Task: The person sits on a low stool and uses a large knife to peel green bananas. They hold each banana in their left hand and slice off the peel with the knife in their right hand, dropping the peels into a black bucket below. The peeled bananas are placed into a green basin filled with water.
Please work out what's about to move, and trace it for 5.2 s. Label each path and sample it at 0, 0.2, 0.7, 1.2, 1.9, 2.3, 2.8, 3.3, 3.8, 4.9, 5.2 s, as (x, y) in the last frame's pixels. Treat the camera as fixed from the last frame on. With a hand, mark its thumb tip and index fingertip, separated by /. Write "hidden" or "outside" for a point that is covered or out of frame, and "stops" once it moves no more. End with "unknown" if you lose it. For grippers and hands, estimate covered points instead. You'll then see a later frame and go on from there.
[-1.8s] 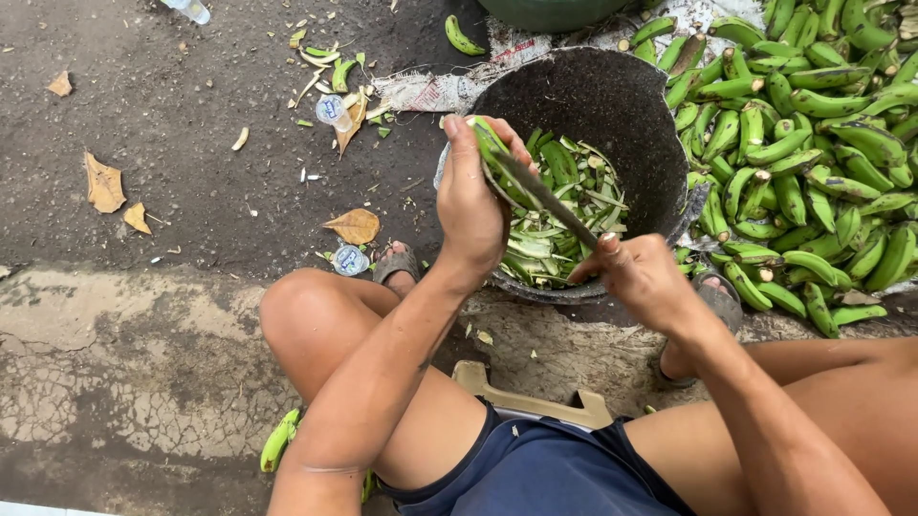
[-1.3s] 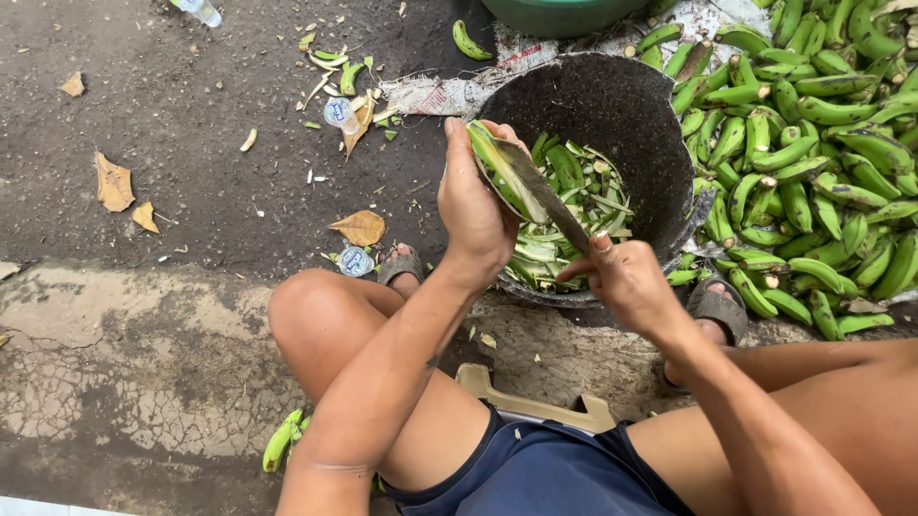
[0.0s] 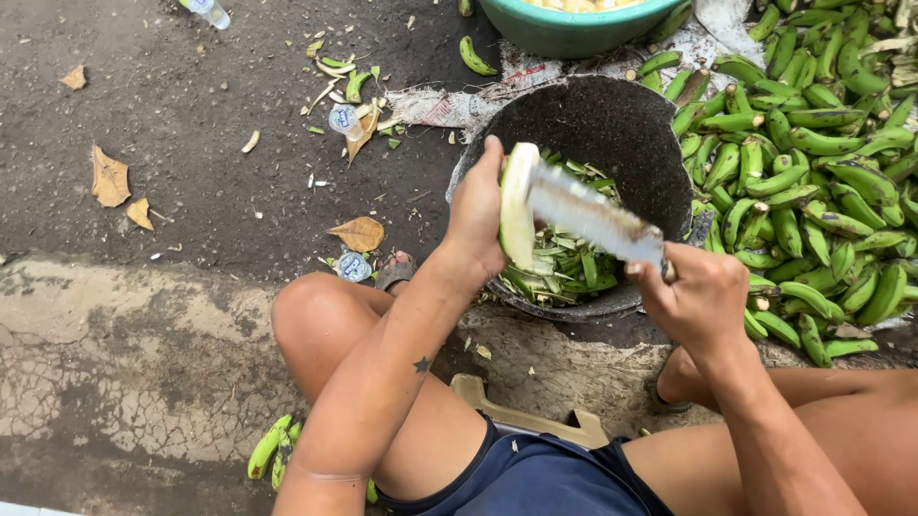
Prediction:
large steel knife: (600, 221) (567, 269) (587, 242) (643, 182) (542, 276) (538, 274) (559, 225) (572, 208) (598, 169) (617, 185) (607, 198)
banana: (518, 205) (511, 191) (527, 209) (552, 204) (533, 207) (539, 210) (554, 228) (561, 228) (546, 221) (522, 194) (586, 203)
left hand: (487, 148)/(529, 173) (473, 132)/(525, 157) (512, 140)/(556, 172) (543, 153)/(555, 160) (519, 150)/(554, 140) (522, 162)/(555, 147) (544, 165)/(574, 155) (563, 183)/(574, 190) (553, 172)/(579, 189) (483, 132)/(506, 161) (591, 208)/(586, 176)
right hand: (634, 261)/(673, 295) (604, 296)/(658, 310) (621, 278)/(674, 291) (656, 240)/(614, 271) (582, 304)/(627, 307) (577, 301)/(618, 303) (596, 263)/(642, 289) (607, 243)/(645, 286) (636, 228)/(610, 264) (652, 242)/(584, 264) (636, 249)/(654, 281)

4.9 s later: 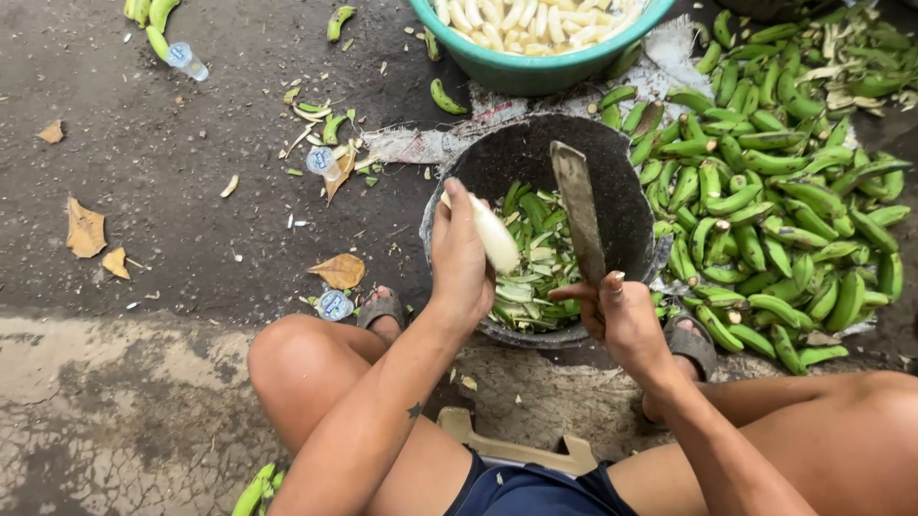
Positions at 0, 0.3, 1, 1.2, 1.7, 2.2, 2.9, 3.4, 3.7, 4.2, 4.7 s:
large steel knife: (579, 218) (571, 230) (559, 258) (607, 207) (720, 163) (705, 228) (757, 189) (685, 184) (559, 298) (595, 235) (574, 286)
banana: (488, 232) (548, 238) (534, 268) (519, 267) hidden hidden hidden hidden hidden hidden hidden
banana: hidden hidden hidden hidden hidden hidden (676, 197) (559, 265) (567, 288) (549, 283) (551, 301)
left hand: (446, 178)/(471, 202) (552, 243)/(548, 212) (550, 279)/(575, 228) (523, 237)/(560, 220) (542, 185)/(532, 149) (536, 300)/(529, 255) (532, 274)/(513, 233) (589, 283)/(572, 264) (597, 319)/(555, 317) (575, 305)/(552, 268) (583, 314)/(577, 307)
right hand: (616, 270)/(556, 293) (601, 279)/(622, 307) (599, 285)/(623, 324) (658, 260)/(567, 325) (698, 231)/(623, 254) (672, 287)/(679, 294) (691, 216)/(680, 225) (662, 288)/(624, 304) (614, 331)/(649, 346) (646, 281)/(602, 322) (622, 321)/(650, 339)

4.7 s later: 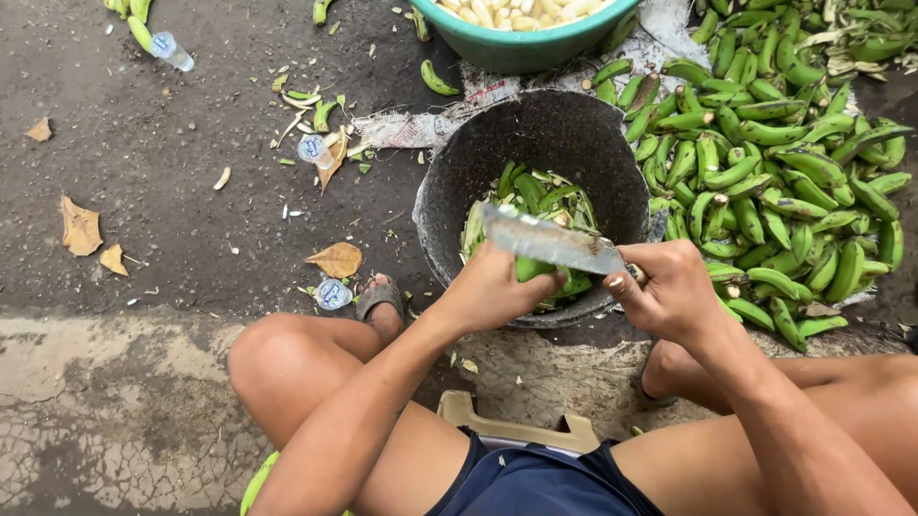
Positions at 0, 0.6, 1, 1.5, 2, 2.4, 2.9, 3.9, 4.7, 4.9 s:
large steel knife: (559, 244) (562, 195) (570, 232) (562, 256) (554, 234) (556, 234) (645, 166) (573, 198) (556, 235) (555, 233)
banana: (536, 258) (538, 245) (487, 200) (481, 203) (480, 203) (485, 203) (487, 168) (482, 182) (474, 185) (476, 190)
left hand: (568, 268)/(562, 262) (550, 271)/(556, 241) (485, 190)/(503, 167) (510, 219)/(492, 179) (495, 209)/(506, 180) (496, 208)/(506, 185) (491, 175)/(493, 133) (485, 181)/(485, 141) (503, 201)/(491, 159) (504, 205)/(489, 163)
right hand: (606, 274)/(635, 293) (616, 230)/(588, 283) (621, 272)/(554, 322) (602, 289)/(553, 337) (603, 265)/(578, 295) (605, 258)/(584, 290) (595, 249)/(577, 293) (636, 256)/(564, 289) (606, 279)/(559, 315) (605, 275)/(564, 310)

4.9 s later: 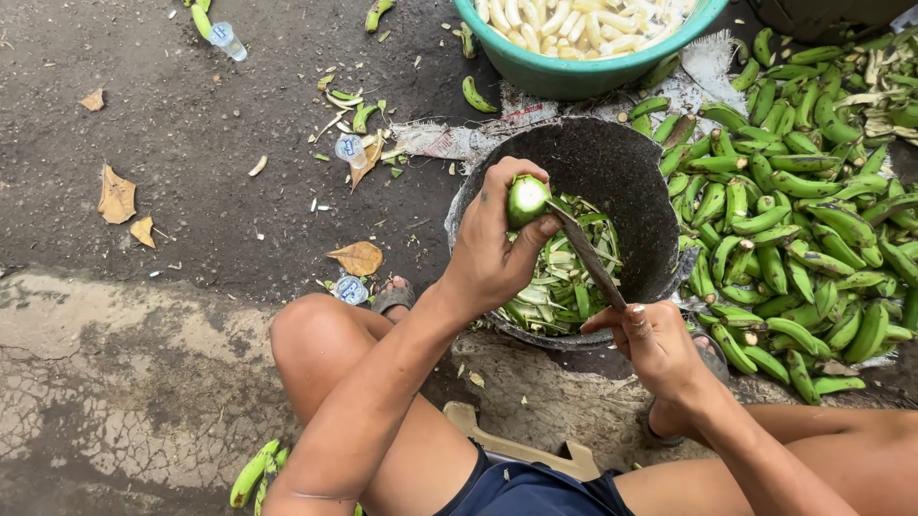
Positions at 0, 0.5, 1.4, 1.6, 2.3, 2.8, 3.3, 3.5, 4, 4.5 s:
large steel knife: (588, 255) (585, 254) (600, 216) (624, 199) (601, 240) (580, 266) (580, 251) (569, 242) (554, 244) (556, 233)
banana: (526, 202) (532, 207) (542, 217) (534, 205) (527, 195) (527, 213) (526, 212) (521, 203) stops
left hand: (554, 219)/(541, 179) (533, 198)/(554, 179) (504, 175)/(545, 153) (537, 181)/(531, 173) (532, 175)/(546, 156) (548, 222)/(544, 194) (532, 200)/(554, 186) (529, 198)/(545, 177) (504, 184)/(530, 172) (484, 172)/(512, 161)
right hand: (636, 301)/(587, 332) (612, 280)/(580, 306) (645, 258)/(590, 313) (663, 251)/(599, 305) (648, 288)/(585, 334) (622, 307)/(572, 346) (612, 285)/(583, 315) (617, 283)/(572, 336) (593, 285)/(566, 315) (599, 276)/(562, 312)

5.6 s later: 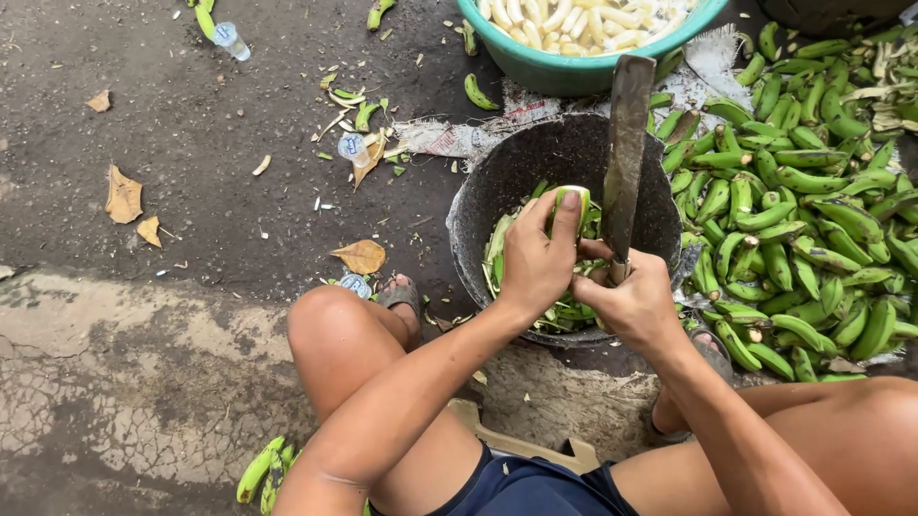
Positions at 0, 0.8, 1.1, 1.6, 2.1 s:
large steel knife: (624, 165) (637, 146) (629, 151) (655, 134) (680, 138)
banana: (569, 215) (590, 227) (595, 236) (609, 240) (589, 237)
left hand: (574, 195)/(583, 191) (592, 209)/(597, 197) (600, 220)/(607, 206) (620, 227)/(614, 220) (587, 203)/(598, 213)
right hand: (567, 282)/(570, 261) (593, 273)/(599, 288) (604, 273)/(602, 285) (611, 260)/(619, 280) (619, 249)/(611, 257)

